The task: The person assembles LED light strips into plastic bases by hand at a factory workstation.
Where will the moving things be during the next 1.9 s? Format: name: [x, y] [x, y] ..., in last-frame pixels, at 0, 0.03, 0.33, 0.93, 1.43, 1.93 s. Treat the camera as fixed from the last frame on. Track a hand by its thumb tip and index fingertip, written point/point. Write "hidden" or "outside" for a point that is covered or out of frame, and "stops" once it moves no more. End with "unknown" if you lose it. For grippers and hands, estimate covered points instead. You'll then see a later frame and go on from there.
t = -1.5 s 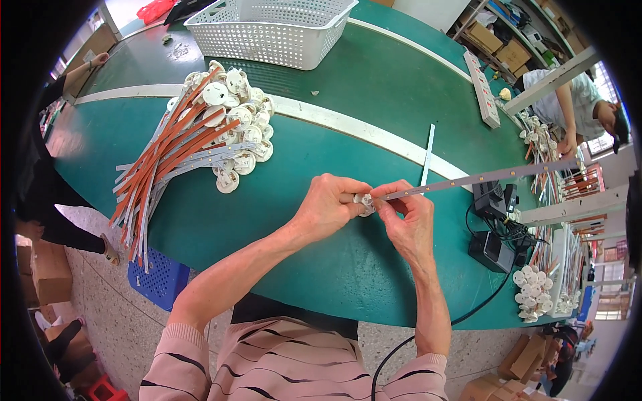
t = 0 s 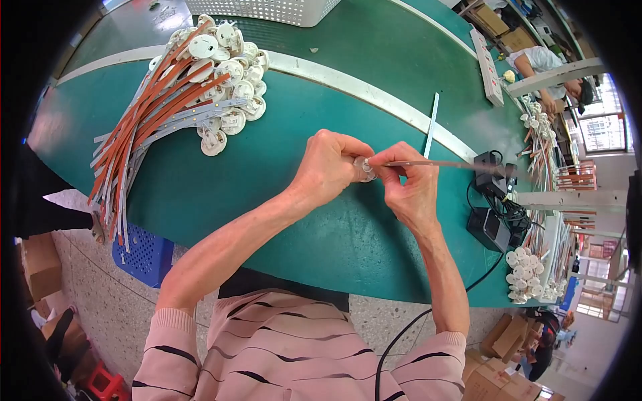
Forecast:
LED strip with round white plastic base: [433, 162] [434, 163] [451, 161] [456, 158] [464, 138] [449, 161]
left hand: [369, 169]/[373, 159] [369, 169]/[373, 159] [369, 168]/[371, 158] [372, 168]/[370, 153] [370, 174]/[370, 145] [367, 159]/[370, 134]
right hand: [381, 166]/[375, 162] [381, 166]/[376, 162] [380, 167]/[376, 160] [383, 163]/[381, 160] [380, 161]/[379, 157] [438, 188]/[438, 167]

